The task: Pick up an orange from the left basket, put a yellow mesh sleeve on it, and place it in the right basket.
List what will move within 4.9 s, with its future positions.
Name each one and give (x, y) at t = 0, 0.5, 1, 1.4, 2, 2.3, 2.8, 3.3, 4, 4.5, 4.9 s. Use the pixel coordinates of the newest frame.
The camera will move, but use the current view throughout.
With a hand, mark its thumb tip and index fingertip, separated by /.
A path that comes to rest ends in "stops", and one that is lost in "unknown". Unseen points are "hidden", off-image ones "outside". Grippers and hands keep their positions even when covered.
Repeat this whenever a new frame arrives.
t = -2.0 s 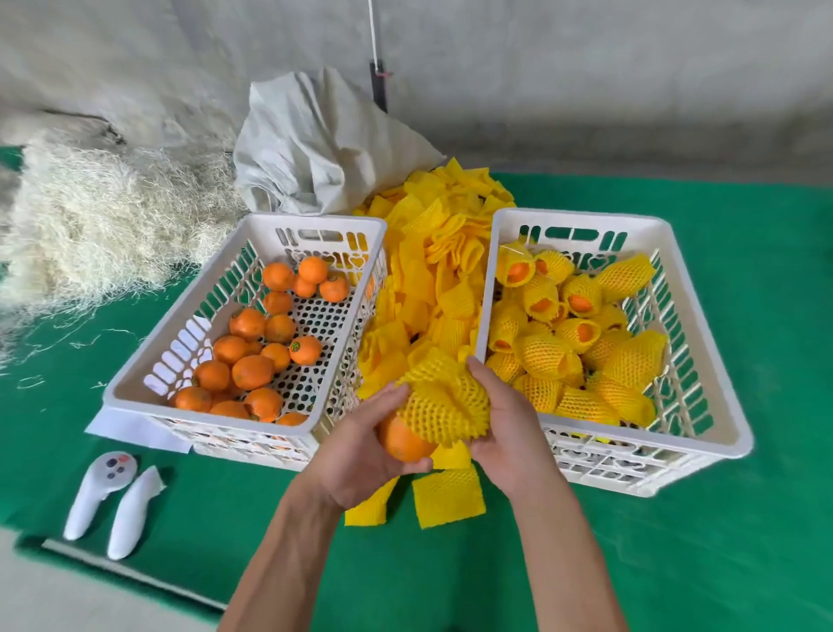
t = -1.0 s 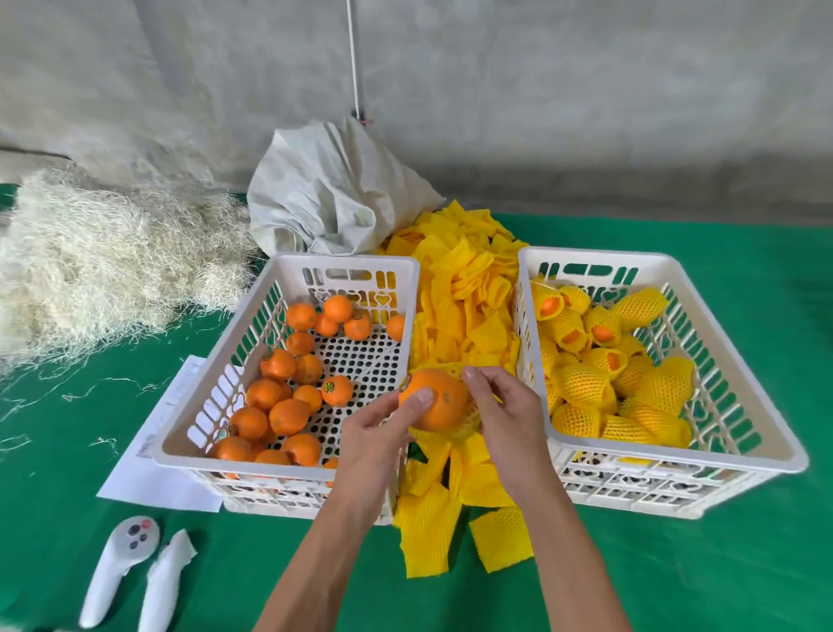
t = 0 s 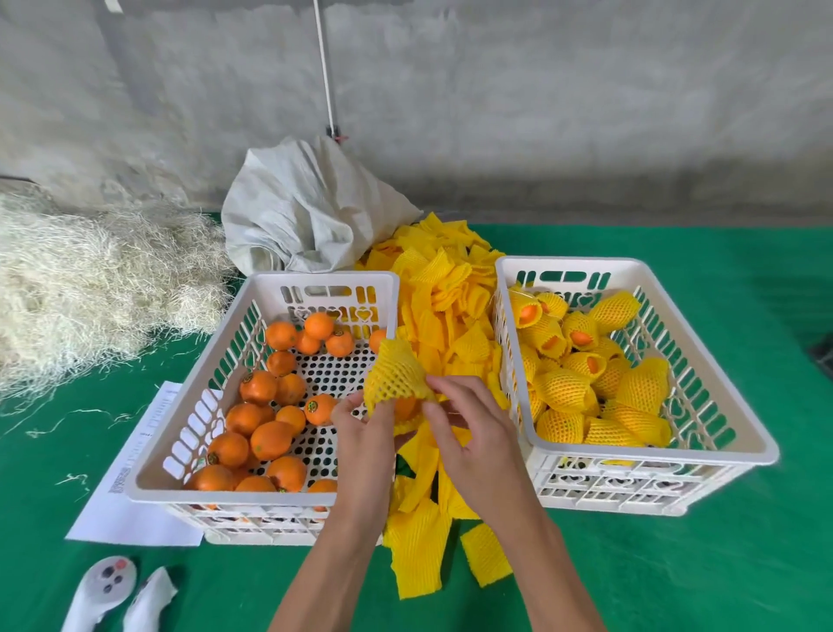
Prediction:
orange: (401, 397) (405, 384) (410, 377) (494, 375) hidden hidden hidden hidden hidden hidden hidden
yellow mesh sleeve: (396, 375) (413, 373) (415, 368) (493, 370) hidden hidden hidden hidden hidden hidden hidden
orange: (288, 473) (288, 473) (288, 473) (288, 473) (288, 473) (294, 474) (300, 478) (301, 474) (412, 388) (418, 407) (408, 404)
yellow mesh sleeve: hidden hidden hidden hidden hidden hidden hidden (466, 474) (461, 376) (460, 394) (462, 422)
left hand: (395, 397)/(382, 386) (423, 380)/(417, 402) (423, 367)/(407, 363) (492, 409)/(460, 345) (324, 455)/(309, 435) (301, 481)/(308, 461) (287, 477)/(300, 457) (300, 475)/(307, 437) (429, 375)/(416, 356) (448, 412)/(423, 378) (437, 411)/(419, 378)
right hand: (425, 407)/(425, 375) (443, 402)/(441, 387) (453, 401)/(461, 418) (477, 374)/(517, 348) (491, 421)/(496, 402) (442, 461)/(448, 430) (452, 485)/(459, 476) (443, 491)/(450, 481) (456, 394)/(463, 391) (469, 406)/(461, 395) (474, 396)/(456, 397)

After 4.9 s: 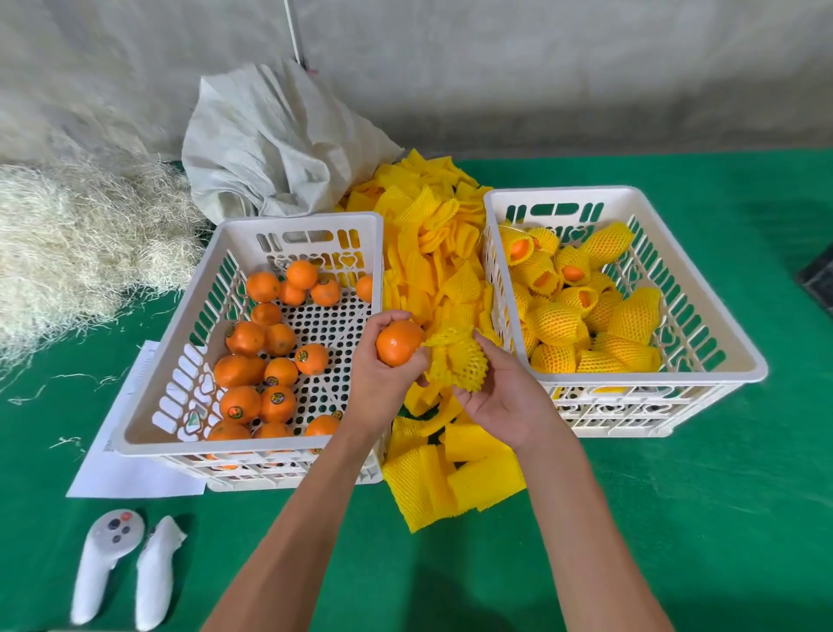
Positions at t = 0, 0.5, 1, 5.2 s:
yellow mesh sleeve: (456, 358) (454, 370) (513, 344) hidden
left hand: (429, 348)/(409, 317) (416, 352)/(425, 341) (422, 350)/(418, 322) unknown
right hand: (467, 331)/(449, 334) (458, 335)/(437, 334) (498, 321)/(494, 336) unknown

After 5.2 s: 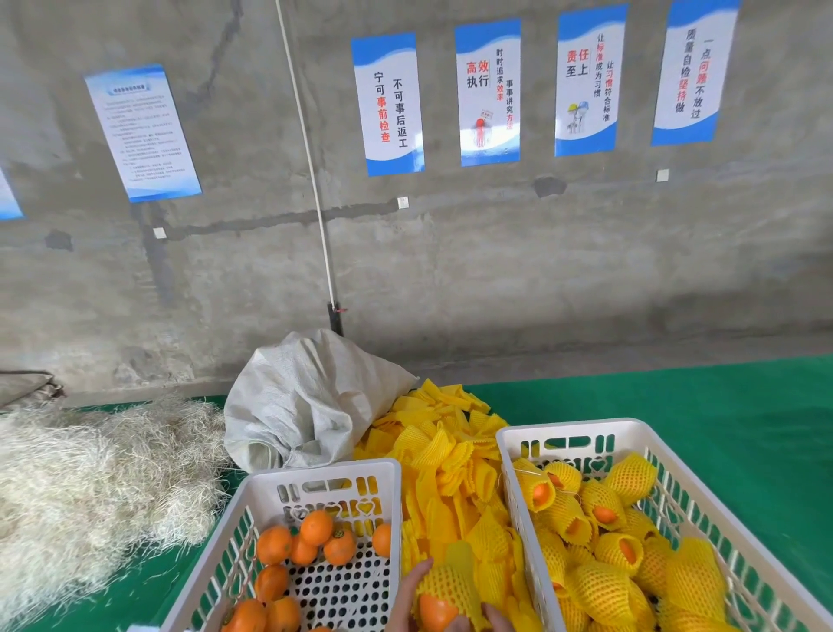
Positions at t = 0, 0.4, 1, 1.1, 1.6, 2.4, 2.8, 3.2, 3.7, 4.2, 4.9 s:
orange: hidden (447, 621) (434, 606) (434, 604) (426, 601) (461, 592) (582, 558) hidden hidden hidden hidden
yellow mesh sleeve: hidden (456, 587) (444, 580) (444, 576) (433, 574) (458, 566) (575, 537) stops
orange: hidden hidden hidden hidden hidden hidden hidden outside outside outside (347, 550)
yellow mesh sleeve: hidden hidden hidden hidden hidden hidden hidden hidden hidden (480, 588) (465, 559)

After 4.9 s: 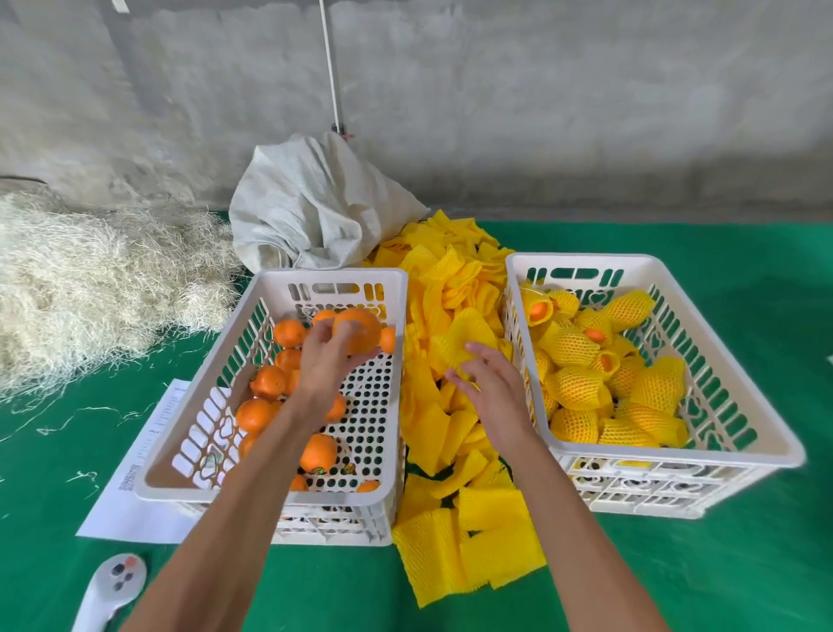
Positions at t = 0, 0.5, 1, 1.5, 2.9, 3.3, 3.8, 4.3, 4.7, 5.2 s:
orange: (357, 331) (443, 392) (445, 389) (441, 394) (450, 360) (443, 362) (454, 360) (438, 354) (429, 350) (435, 356)
yellow mesh sleeve: (465, 341) (464, 348) (477, 357) (485, 364) (481, 353) (449, 345) (451, 342) (436, 337) stops
left hand: (361, 325)/(353, 326) (472, 366)/(449, 375) (465, 370)/(451, 388) (452, 363)/(453, 371) (460, 364)/(456, 355) (466, 371)/(448, 352) (465, 372)/(437, 331) (452, 359)/(425, 337) (442, 346)/(422, 331) (449, 357)/(425, 334)
right hand: (459, 362)/(459, 350) (469, 358)/(468, 347) (482, 370)/(488, 365) (510, 369)/(496, 366) (476, 341)/(467, 343) (459, 350)/(459, 340) (467, 338)/(463, 324) (459, 337)/(465, 323) (453, 353)/(456, 344) (460, 350)/(462, 328)

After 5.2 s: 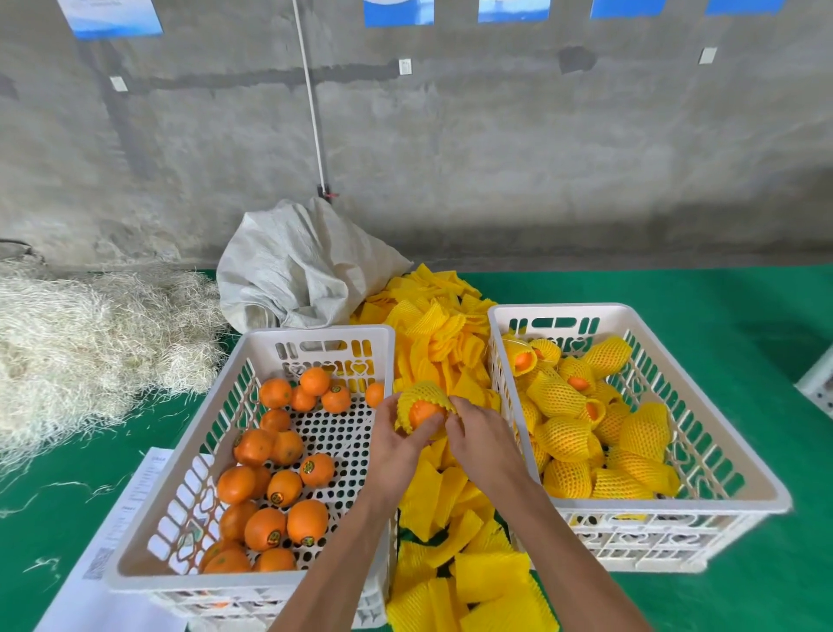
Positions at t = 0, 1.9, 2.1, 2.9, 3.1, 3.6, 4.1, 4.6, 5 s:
yellow mesh sleeve: (424, 399) (545, 462) (545, 462) (545, 462) (545, 462) (545, 462) (545, 462) (545, 462) hidden
orange: (307, 521) (307, 533) (310, 533) (339, 433) (375, 408) (424, 417) (431, 428) (422, 429) (422, 413)
yellow mesh sleeve: hidden hidden hidden hidden (435, 499) (457, 439) (462, 422) (466, 453) (466, 423)
left hand: (438, 415)/(414, 392) (318, 519)/(316, 502) (313, 533)/(310, 497) (358, 417)/(338, 448) (392, 396)/(380, 399) (438, 420)/(438, 389) (449, 424)/(435, 397) (440, 427)/(434, 400) (436, 408)/(432, 391)
right hand: (449, 408)/(450, 384) (407, 531)/(424, 490) (396, 543)/(418, 493) (390, 547)/(397, 514) (400, 540)/(399, 531) (470, 441)/(476, 426) (455, 424)/(455, 414) (475, 429)/(462, 427) (487, 394)/(471, 395)

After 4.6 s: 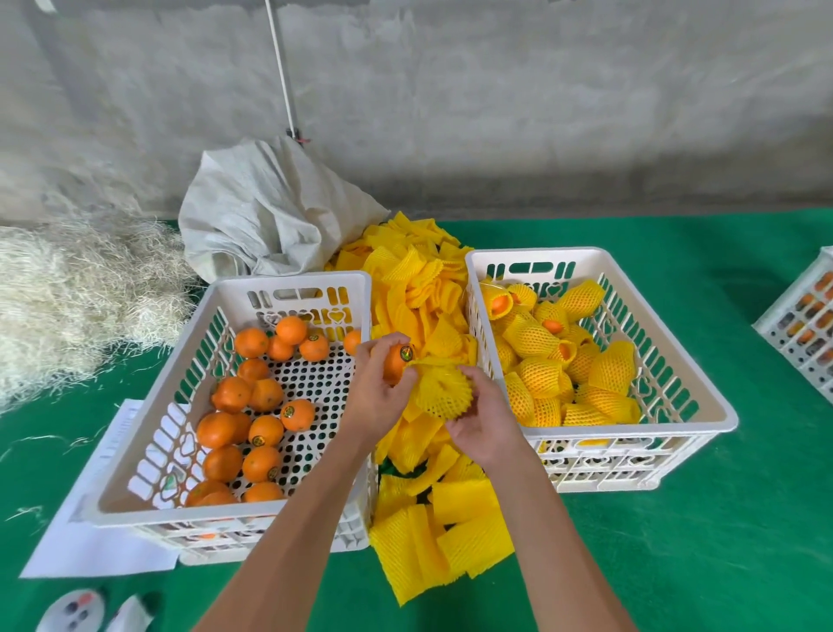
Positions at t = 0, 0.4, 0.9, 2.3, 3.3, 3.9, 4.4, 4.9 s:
orange: (396, 362) (397, 350) (417, 295) (411, 301) (409, 301) (407, 299) (413, 298) (403, 291)
yellow mesh sleeve: (441, 388) (442, 360) (440, 298) (417, 284) (408, 285) (407, 286) (409, 286) (404, 280)
left hand: (415, 365)/(410, 339) (412, 347)/(408, 331) (424, 289)/(419, 289) (427, 302)/(416, 299) (431, 300)/(393, 289) (423, 292)/(392, 286) (428, 297)/(393, 281) (412, 285)/(380, 277)
right hand: (450, 366)/(437, 365) (462, 332)/(447, 334) (447, 284)/(438, 284) (424, 283)/(421, 279) (422, 285)/(422, 270) (428, 289)/(429, 283) (430, 287)/(426, 273) (423, 287)/(425, 274)

